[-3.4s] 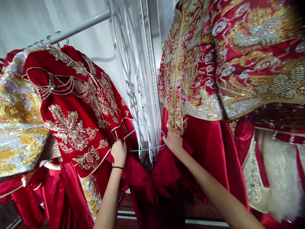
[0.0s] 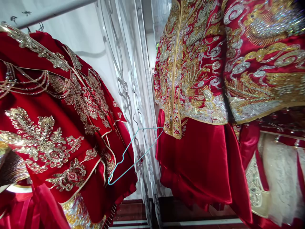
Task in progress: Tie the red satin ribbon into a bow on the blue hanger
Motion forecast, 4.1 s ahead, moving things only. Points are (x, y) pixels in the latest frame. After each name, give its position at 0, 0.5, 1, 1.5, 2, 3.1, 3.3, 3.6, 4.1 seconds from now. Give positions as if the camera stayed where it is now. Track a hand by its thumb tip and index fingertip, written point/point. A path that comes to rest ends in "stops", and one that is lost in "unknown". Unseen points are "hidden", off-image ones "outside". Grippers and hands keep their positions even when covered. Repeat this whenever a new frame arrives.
dark red satin dress with bow: hidden (152, 224) (152, 216) (158, 203) (155, 199) (146, 207) (147, 210) (149, 211) (151, 215)

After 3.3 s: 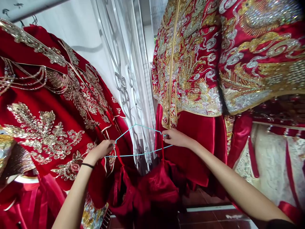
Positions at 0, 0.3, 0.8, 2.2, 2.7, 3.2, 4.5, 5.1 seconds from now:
dark red satin dress with bow: (145, 196) (147, 196) (150, 202) (150, 205) (150, 208) (147, 197) (146, 179) (150, 185)
left hand: (116, 147)/(114, 150) (110, 157)/(109, 150) (123, 194)/(118, 197) (111, 202)/(108, 198) (98, 188)/(98, 183) unknown
right hand: (165, 138)/(166, 141) (170, 142)/(164, 131) (175, 177)/(175, 173) (185, 171)/(186, 170) (185, 158)/(183, 156) (178, 143)/(177, 142) (171, 129)/(174, 131) (167, 130)/(168, 132)

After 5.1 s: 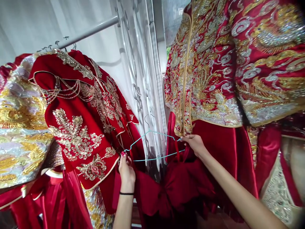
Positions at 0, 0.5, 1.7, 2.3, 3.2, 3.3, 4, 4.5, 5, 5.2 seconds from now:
dark red satin dress with bow: (164, 194) (161, 193) (164, 202) (164, 206) (164, 203) (163, 199) (162, 193) (164, 193) (161, 190) (160, 192)
right hand: (180, 137)/(182, 140) (178, 136)/(181, 139) (180, 160)/(180, 166) (203, 170)/(194, 172) (192, 153)/(191, 155) (192, 150)/(192, 152) (190, 141)/(190, 144) (175, 136)/(176, 139) (179, 139)/(174, 134) (172, 140)/(168, 138)

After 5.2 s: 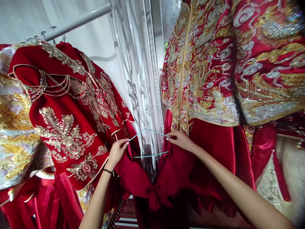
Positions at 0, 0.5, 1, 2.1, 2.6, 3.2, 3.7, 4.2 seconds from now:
dark red satin dress with bow: (155, 192) (158, 197) (162, 199) (156, 201) (148, 194) (156, 193) (158, 197) (157, 200)
left hand: (129, 142)/(131, 140) (126, 146)/(127, 148) (126, 150)/(122, 154) (123, 150)/(120, 152) (117, 141)/(116, 145) (128, 144)/(123, 142) (120, 148)/(121, 148) (121, 148)/(123, 149)
right hand: (168, 139)/(164, 137) (171, 141)/(167, 138) (176, 139)/(170, 138) (172, 143)/(170, 142) (171, 145)/(167, 146) (170, 143)/(174, 140) (176, 140)/(176, 140) (172, 141)/(174, 142)

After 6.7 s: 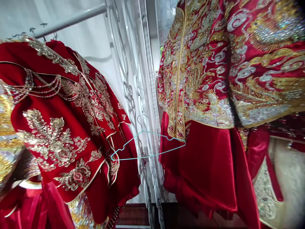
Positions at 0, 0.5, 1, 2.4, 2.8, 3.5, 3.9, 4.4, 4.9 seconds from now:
dark red satin dress with bow: hidden hidden (150, 219) (156, 198) (159, 210) (155, 209) (151, 210) (152, 216) (156, 215)
light blue wire hanger: (146, 145) (146, 145) (146, 145) (147, 148) (148, 152) (147, 149) stops

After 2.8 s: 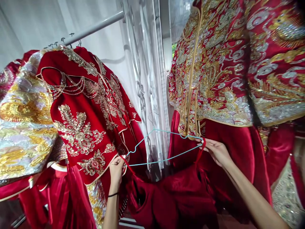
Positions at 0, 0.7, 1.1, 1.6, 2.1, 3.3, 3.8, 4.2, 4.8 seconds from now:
dark red satin dress with bow: (169, 200) (165, 198) (162, 199) (163, 204) (166, 205) (171, 212) (173, 212) (169, 206) (165, 195)
left hand: (125, 157)/(124, 156) (133, 150)/(132, 151) (135, 149)/(132, 152) (133, 148)/(132, 149) (130, 170)/(131, 170) (126, 184)/(125, 182) (127, 190)/(127, 185) (121, 168)/(121, 163) (118, 154)/(117, 152)
right hand: (203, 142)/(199, 140) (186, 140)/(182, 140) (180, 145)/(184, 149) (181, 143)/(184, 148) (194, 163)/(192, 165) (205, 173)/(202, 170) (203, 167)/(202, 166) (199, 155)/(198, 151) (199, 144)/(197, 141)

